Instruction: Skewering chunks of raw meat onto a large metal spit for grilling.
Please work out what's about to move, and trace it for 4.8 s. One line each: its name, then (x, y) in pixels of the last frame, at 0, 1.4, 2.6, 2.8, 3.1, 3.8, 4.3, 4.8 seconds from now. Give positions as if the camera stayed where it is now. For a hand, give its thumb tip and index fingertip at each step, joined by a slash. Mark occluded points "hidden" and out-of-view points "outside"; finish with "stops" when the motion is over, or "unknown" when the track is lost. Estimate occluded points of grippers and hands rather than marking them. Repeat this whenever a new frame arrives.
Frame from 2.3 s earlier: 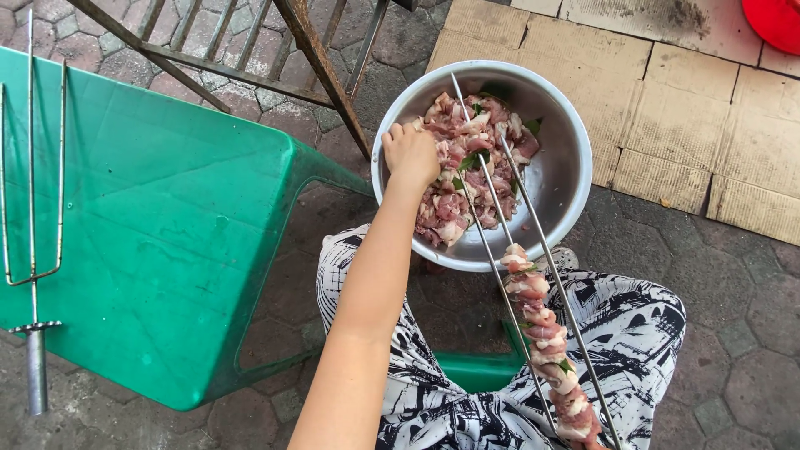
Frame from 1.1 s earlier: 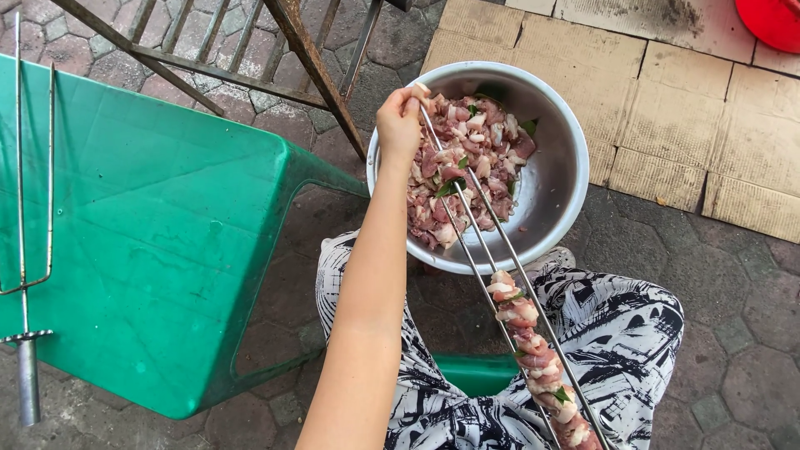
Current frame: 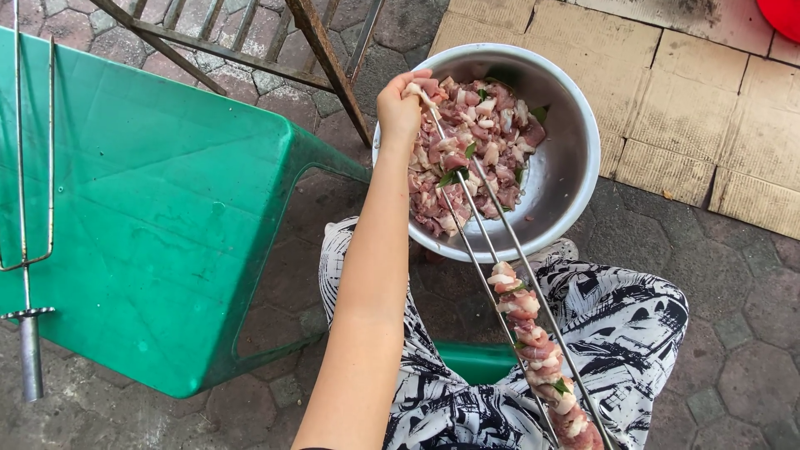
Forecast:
three-pronged metal spit with meat: (518, 304) (531, 299) (532, 309) (537, 305) (533, 309) (528, 312) (541, 299) (571, 293)
pink meat chunk: hidden hidden hidden hidden hidden (432, 85) (487, 117) hidden
left hand: (418, 90)/(429, 74) (437, 149)/(432, 135) (442, 95)/(446, 88) (434, 134)/(421, 111) (440, 144)/(427, 133) (429, 92)/(431, 80) (479, 116)/(490, 112) (484, 148)/(473, 140)
right hand: (540, 291)/(536, 278) (546, 321)/(549, 330) (550, 336)/(545, 336) (550, 334)/(546, 335) (546, 335)/(547, 341) (549, 334)/(550, 337) (554, 316)/(559, 323) (580, 318)/(581, 327)

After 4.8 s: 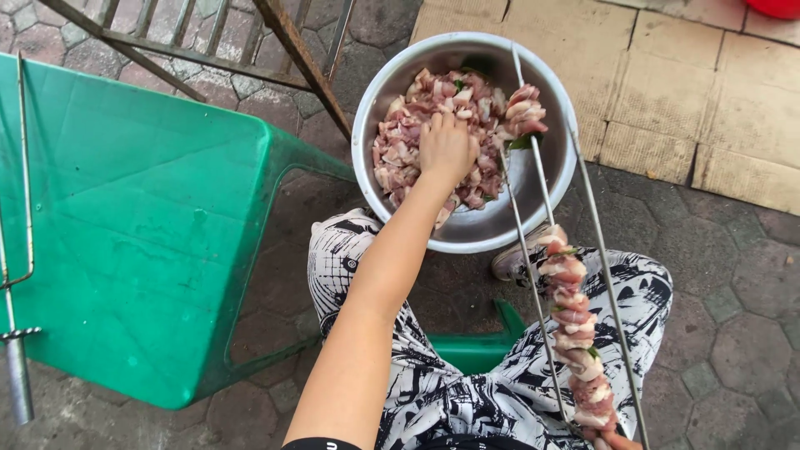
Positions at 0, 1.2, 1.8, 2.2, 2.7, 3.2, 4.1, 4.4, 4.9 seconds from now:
three-pronged metal spit with meat: (565, 275) (474, 280) (473, 292) (463, 286) (515, 216) (505, 205) (510, 277) (510, 282) (517, 282)
pale fatty meat chunk: hidden (388, 89) (383, 90) (387, 83) (494, 134) hidden hidden hidden hidden
pink meat chunk: hidden hidden hidden hidden hidden hidden (433, 89) (416, 76) (438, 65)
left hand: (473, 134)/(461, 127) (386, 82)/(398, 93) (385, 83)/(385, 72) (394, 74)/(393, 65) (486, 127)/(500, 123) (479, 123)/(506, 138) (432, 92)/(433, 87) (426, 69)/(424, 71) (440, 62)/(450, 60)
right hand: (574, 300)/(575, 308) (546, 436)/(548, 428) (548, 441)/(550, 425) (547, 437)/(550, 423) (559, 367)/(557, 353) (545, 364)/(545, 347) (547, 398)/(545, 383) (528, 342)/(521, 329) (526, 345)/(520, 327)

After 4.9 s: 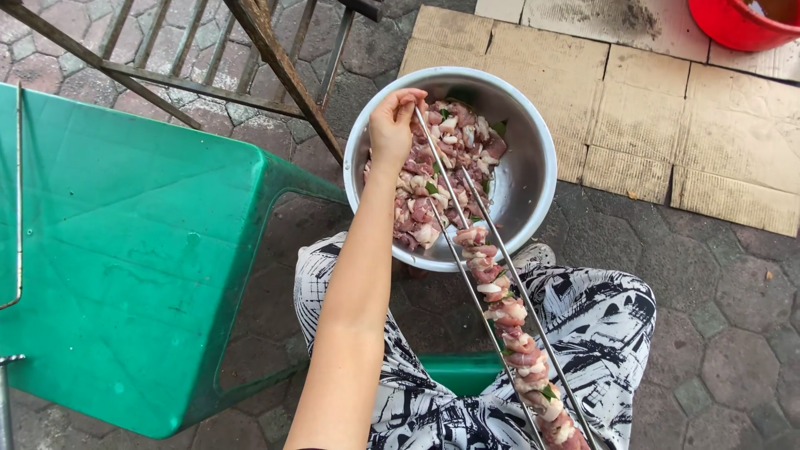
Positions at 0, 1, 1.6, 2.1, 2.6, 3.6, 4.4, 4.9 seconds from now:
three-pronged metal spit with meat: (500, 300) (508, 288) (504, 292) (522, 279) (501, 305) (496, 293) (513, 274) (513, 284)
pink meat chunk: (411, 101) (435, 133) (429, 138) (465, 130) (432, 164) (435, 159) (458, 143) (456, 149)
pink meat chunk: hidden hidden hidden hidden (403, 122) (412, 117) (449, 128) hidden
left hand: (414, 98)/(422, 97) (410, 128)/(416, 124) (409, 104)/(424, 98) (420, 156)/(416, 149) (402, 119)/(399, 122) (415, 117)/(423, 115) (440, 130)/(447, 120) (401, 123)/(400, 119)
right hand: (513, 362)/(505, 344) (533, 333)/(530, 336) (527, 331)/(526, 334) (532, 324)/(526, 310) (520, 347)/(512, 341) (515, 367)/(506, 357) (528, 315)/(521, 313) (531, 329)/(520, 324)

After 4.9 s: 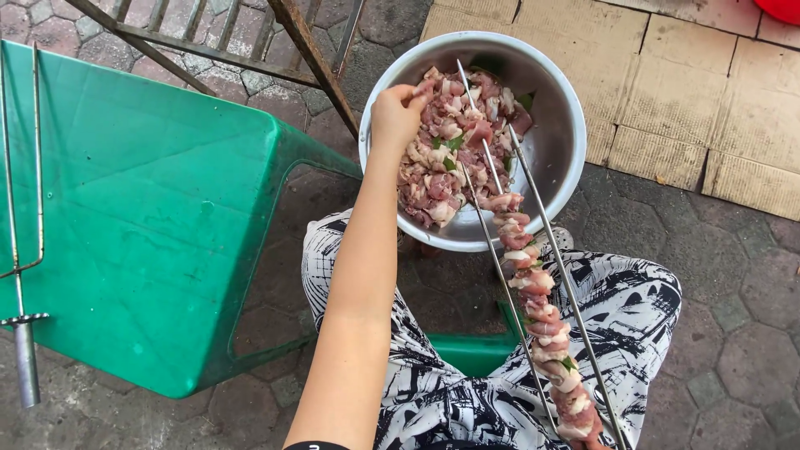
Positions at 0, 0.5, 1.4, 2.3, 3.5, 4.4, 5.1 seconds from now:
three-pronged metal spit with meat: (529, 275) (512, 290) (525, 280) (527, 259) (517, 216) (545, 223) (526, 203)
pink meat chunk: (480, 131) (451, 155) (469, 145) hidden hidden hidden hidden
left hand: (426, 101)/(425, 97) (418, 80)/(431, 72) (453, 88)/(455, 82) (485, 121)/(500, 126) (481, 106)/(502, 117) (512, 232)/(488, 190) (525, 207)/(555, 220)
right hand: (543, 321)/(533, 316) (532, 339)/(525, 328) (538, 336)/(532, 334) (564, 389)/(561, 379) (530, 351)/(529, 343) (540, 364)/(539, 351) (545, 367)/(544, 364)

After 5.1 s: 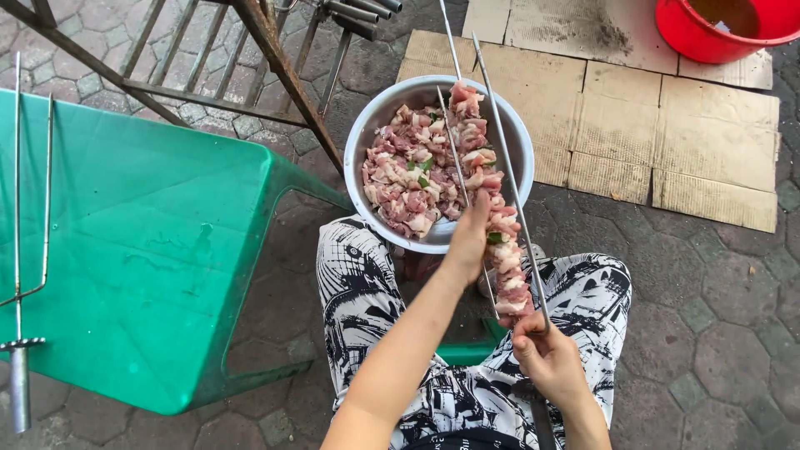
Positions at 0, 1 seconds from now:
left hand: (485, 197)/(513, 211) (412, 167)/(415, 158)
right hand: (517, 337)/(517, 337) (495, 333)/(494, 342)

